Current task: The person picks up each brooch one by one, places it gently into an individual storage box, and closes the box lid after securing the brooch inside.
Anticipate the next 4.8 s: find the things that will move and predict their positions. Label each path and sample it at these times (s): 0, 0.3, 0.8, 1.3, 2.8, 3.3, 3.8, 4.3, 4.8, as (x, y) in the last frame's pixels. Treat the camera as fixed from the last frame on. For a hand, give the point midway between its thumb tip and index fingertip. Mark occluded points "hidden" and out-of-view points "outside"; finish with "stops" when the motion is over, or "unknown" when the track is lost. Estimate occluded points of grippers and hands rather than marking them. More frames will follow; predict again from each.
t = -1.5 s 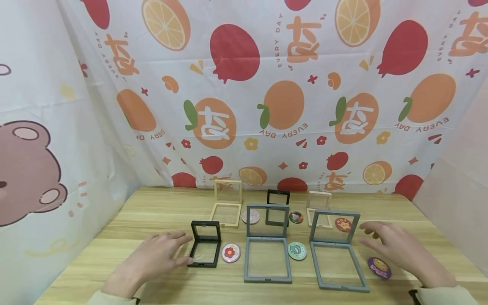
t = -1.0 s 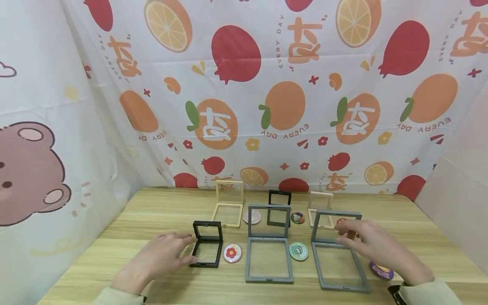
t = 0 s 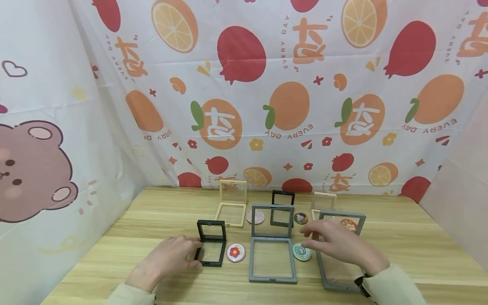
right hand: (287, 241) (280, 239) (259, 239) (242, 245) (223, 250) (218, 255) stops

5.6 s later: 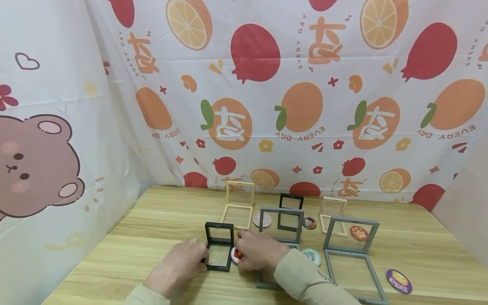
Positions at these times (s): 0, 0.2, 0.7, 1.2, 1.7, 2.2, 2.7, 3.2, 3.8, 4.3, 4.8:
white brooch with red flower: (238, 255) (237, 254) (235, 255) (231, 256) (227, 259) (223, 258) (222, 257) (219, 256) stops
right hand: (228, 261) (227, 260) (225, 260) (220, 260) (216, 263) (213, 263) (211, 261) (206, 260) stops

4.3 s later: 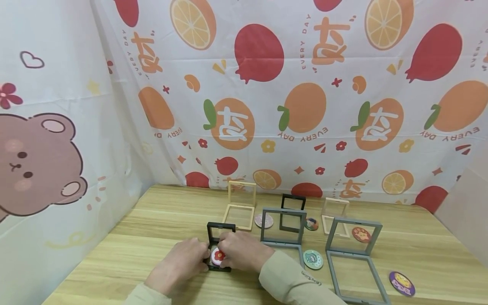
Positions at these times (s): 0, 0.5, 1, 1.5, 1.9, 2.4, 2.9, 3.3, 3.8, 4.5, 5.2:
left hand: (192, 268) (193, 269) (190, 261) (192, 228) (195, 224) (198, 222) (201, 223) (200, 222) (201, 223) (201, 237) (201, 242)
right hand: (208, 261) (205, 261) (211, 255) (222, 253) (223, 247) (215, 235) (217, 227) (216, 229) (213, 232) (212, 244) (211, 248)

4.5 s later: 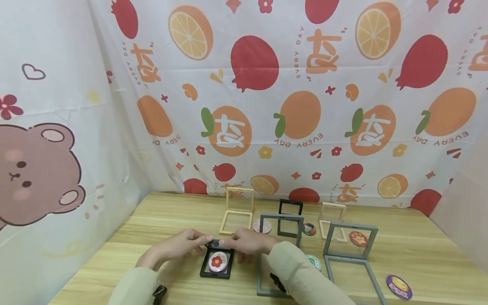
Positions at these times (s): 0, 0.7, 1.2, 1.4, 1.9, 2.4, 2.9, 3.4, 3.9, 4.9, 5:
left hand: (199, 243) (200, 248) (199, 249) (199, 249) (199, 251) (199, 253) (199, 256) (199, 258) (199, 259) stops
right hand: (210, 250) (210, 254) (210, 258) (212, 259) (213, 260) (209, 263) (210, 265) (211, 266) (212, 268) stops

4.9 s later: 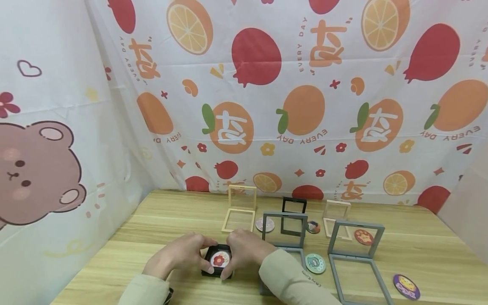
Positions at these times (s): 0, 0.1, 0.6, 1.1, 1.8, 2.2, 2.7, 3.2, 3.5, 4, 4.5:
small black hinged storage box: (219, 261) (218, 260) (219, 261) (220, 260) (219, 261) (219, 261) (220, 262) (219, 260) (220, 260) (226, 253) (226, 253)
left hand: (201, 261) (202, 261) (202, 261) (203, 262) (202, 263) (202, 264) (202, 263) (204, 265) (206, 264) (220, 256) (235, 253)
right hand: (213, 270) (213, 271) (213, 272) (213, 272) (213, 272) (212, 271) (212, 271) (214, 272) (215, 272) (227, 255) (241, 253)

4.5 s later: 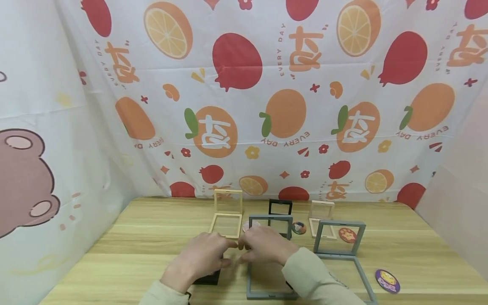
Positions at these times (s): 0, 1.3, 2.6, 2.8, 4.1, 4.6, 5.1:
left hand: (221, 259) (232, 271) (236, 275) (236, 276) (236, 283) (235, 284) (237, 280)
right hand: (227, 258) (262, 258) (283, 256) (283, 258) (289, 266) stops

